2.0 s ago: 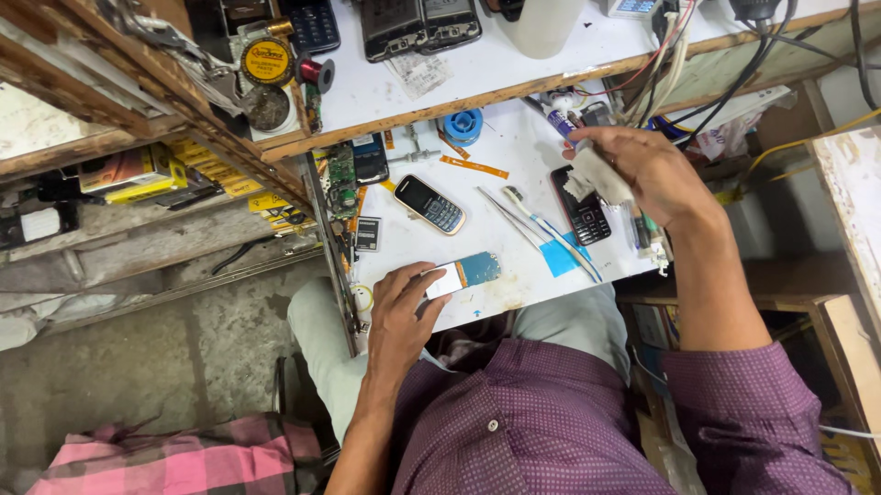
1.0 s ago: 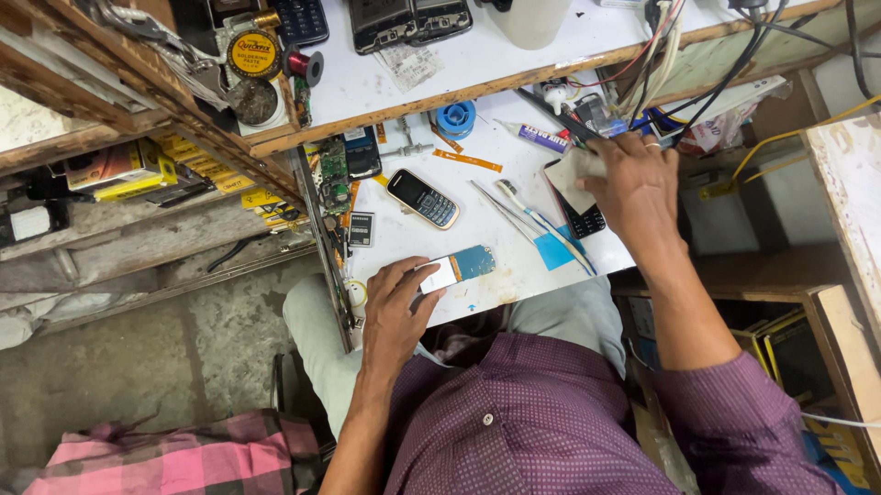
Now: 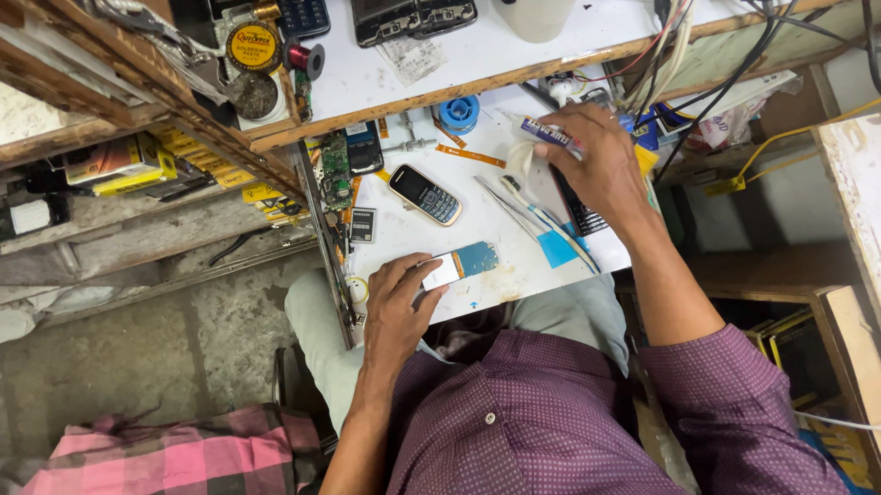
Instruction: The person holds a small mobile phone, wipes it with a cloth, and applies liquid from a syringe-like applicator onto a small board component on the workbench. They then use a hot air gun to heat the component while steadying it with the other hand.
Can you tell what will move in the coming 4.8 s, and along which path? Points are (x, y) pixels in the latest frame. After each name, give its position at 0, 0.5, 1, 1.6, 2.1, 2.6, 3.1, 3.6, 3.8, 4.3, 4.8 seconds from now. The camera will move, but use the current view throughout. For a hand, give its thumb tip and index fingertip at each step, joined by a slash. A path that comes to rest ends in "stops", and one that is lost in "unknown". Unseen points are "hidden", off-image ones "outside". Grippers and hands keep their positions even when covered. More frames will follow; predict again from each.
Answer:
syringe with blue label: (553, 135) (547, 132) (553, 128) (562, 128) (568, 120) (581, 121) (584, 120) (524, 234) (524, 210) (573, 194) (535, 224)
stained white cloth: (523, 155) (496, 125) stops
left hand: (444, 289)/(436, 261) (446, 288)/(437, 259) (444, 285)/(435, 254) (441, 283)/(432, 252) (436, 281)/(429, 249) (436, 280)/(429, 249) (437, 280)/(428, 249) (492, 252)/(487, 224) (497, 243)/(489, 222) (474, 246)/(449, 202) (442, 282)/(431, 248)
right hand: (552, 147)/(554, 124) (554, 128)/(562, 106) (560, 144)/(565, 128) (577, 133)/(583, 124) (587, 140)/(578, 121) (593, 136)/(596, 115) (610, 136)/(612, 119) (549, 228)/(543, 204) (550, 195)/(581, 159) (559, 199)/(654, 149) (532, 230)/(615, 183)

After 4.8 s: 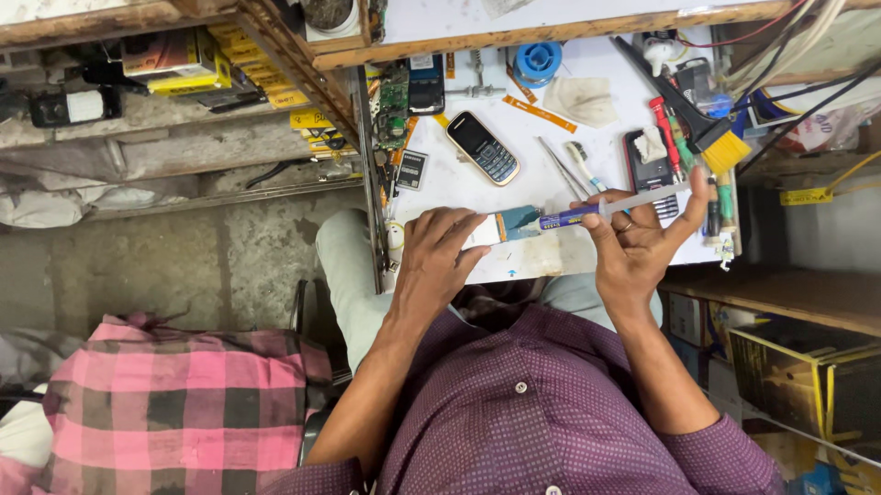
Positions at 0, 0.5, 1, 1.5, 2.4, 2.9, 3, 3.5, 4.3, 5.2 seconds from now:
syringe with blue label: (603, 209) (593, 217) (589, 213) (588, 212) (588, 208) (588, 208) (588, 206) (587, 203) (589, 197) (588, 192)
right hand: (587, 216)/(691, 181) (579, 223)/(671, 192) (577, 220)/(664, 190) (577, 219)/(659, 187) (575, 216)/(661, 186) (575, 214)/(660, 183) (576, 213)/(660, 183) (576, 211)/(662, 180) (576, 205)/(662, 173) (574, 199)/(662, 168)

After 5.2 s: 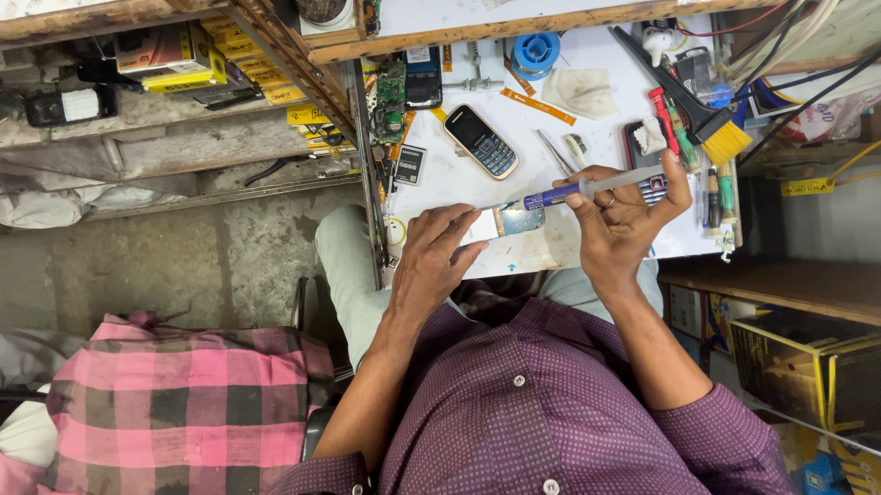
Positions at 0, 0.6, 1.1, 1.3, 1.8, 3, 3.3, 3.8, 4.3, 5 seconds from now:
syringe with blue label: (584, 188) (583, 191) (581, 196) (581, 197) (605, 201) (643, 102) (693, 119) (620, 73) (611, 40) (607, 74)
left hand: (483, 248)/(473, 210) (482, 248)/(473, 210) (479, 247)/(470, 210) (479, 247)/(470, 210) (485, 244)/(477, 209) (484, 239)/(477, 204) (486, 240)/(478, 205) (485, 238)/(478, 202) (483, 234)/(474, 194) (468, 248)/(451, 202)
right hand: (570, 196)/(658, 165) (572, 199)/(658, 168) (569, 202)/(655, 172) (570, 205)/(654, 174) (594, 205)/(693, 166) (631, 95)/(684, 34) (673, 122)/(759, 64) (645, 137)/(607, 104) (632, 110)/(596, 78) (559, 213)/(549, 192)

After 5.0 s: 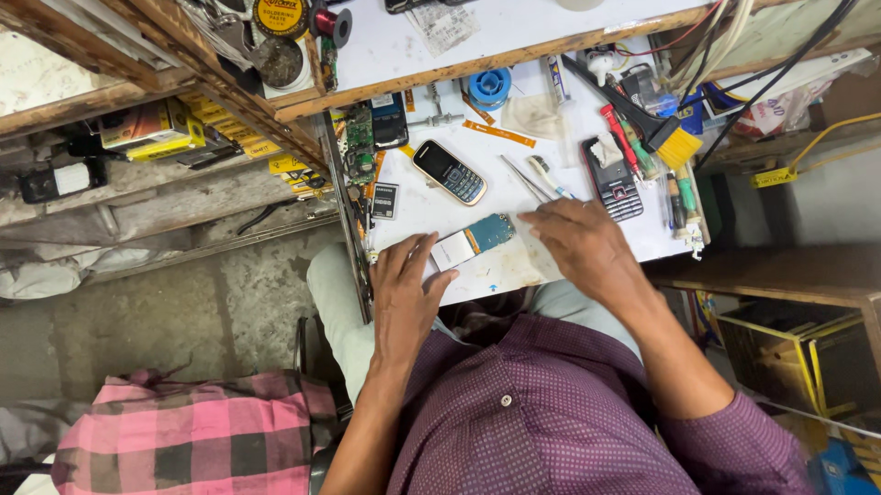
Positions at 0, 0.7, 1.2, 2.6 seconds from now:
small blue phone circuit board with white screen: (472, 241) (470, 242) (468, 245) (454, 243)
left hand: (455, 277)/(433, 235) (450, 275)/(430, 232) (455, 273)/(432, 224) (436, 270)/(418, 231)
right hand: (536, 235)/(523, 217) (505, 262)/(495, 246) (503, 262)/(492, 247) (820, 34)/(838, 21)

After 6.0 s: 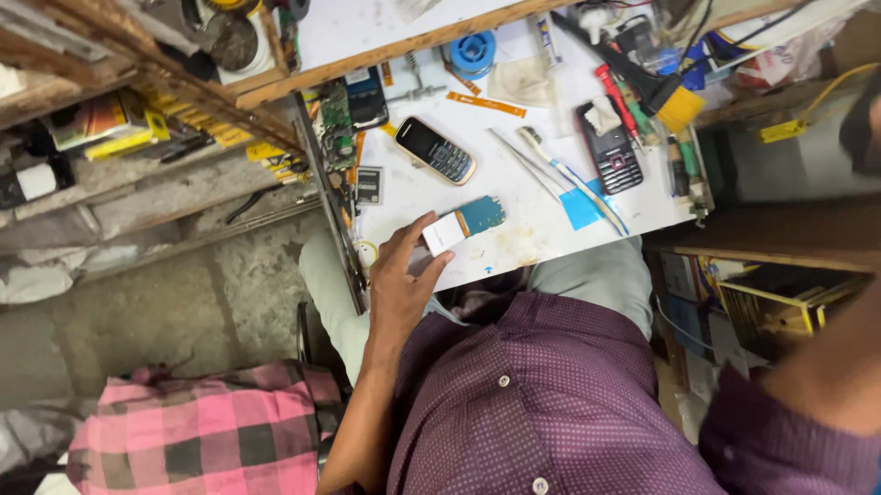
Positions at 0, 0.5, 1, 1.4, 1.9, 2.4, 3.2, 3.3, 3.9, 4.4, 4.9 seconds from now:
black and yellow hot air gun: hidden (791, 172) (693, 214) (742, 207) (762, 223) (834, 244) (726, 221) (711, 218) (693, 218) (794, 184) (710, 223)
left hand: (450, 256)/(431, 214) (442, 255)/(419, 212) (678, 276)/(665, 236) (773, 254)/(729, 254) (784, 271)/(782, 287) (578, 244)/(599, 227) (405, 204)/(451, 147) (406, 204)/(453, 148) (392, 211)/(450, 156) (444, 250)/(429, 198) (463, 252)/(441, 207)

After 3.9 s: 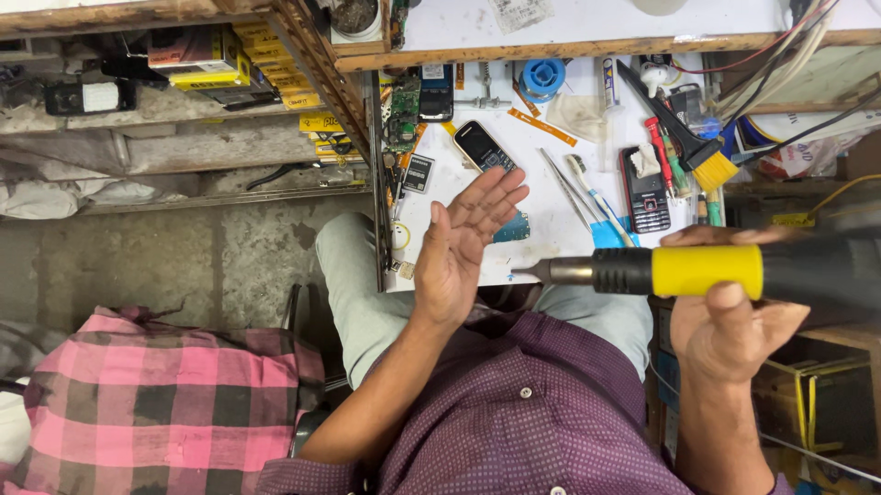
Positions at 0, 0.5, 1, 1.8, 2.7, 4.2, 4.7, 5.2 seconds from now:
small blue phone circuit board with white screen: (509, 227) (487, 229) (501, 229) (502, 216) (500, 198) (510, 217) stops
black and yellow hot air gun: (708, 271) (798, 264) (714, 286) (703, 277) (728, 262) (726, 270) (704, 270) (655, 227)
left hand: (434, 203)/(496, 168) (460, 259)/(459, 207) (477, 265)/(467, 217) (476, 254)/(463, 210) (475, 236)/(459, 199) (493, 240)/(490, 187) (481, 244)/(474, 189) (480, 241)/(475, 194)
right hand: (734, 287)/(754, 250) (780, 283)/(818, 249) (715, 300)/(718, 269) (704, 284)/(705, 259) (727, 268)/(738, 241) (729, 277)/(730, 253) (680, 274)/(731, 252) (631, 232)/(676, 209)

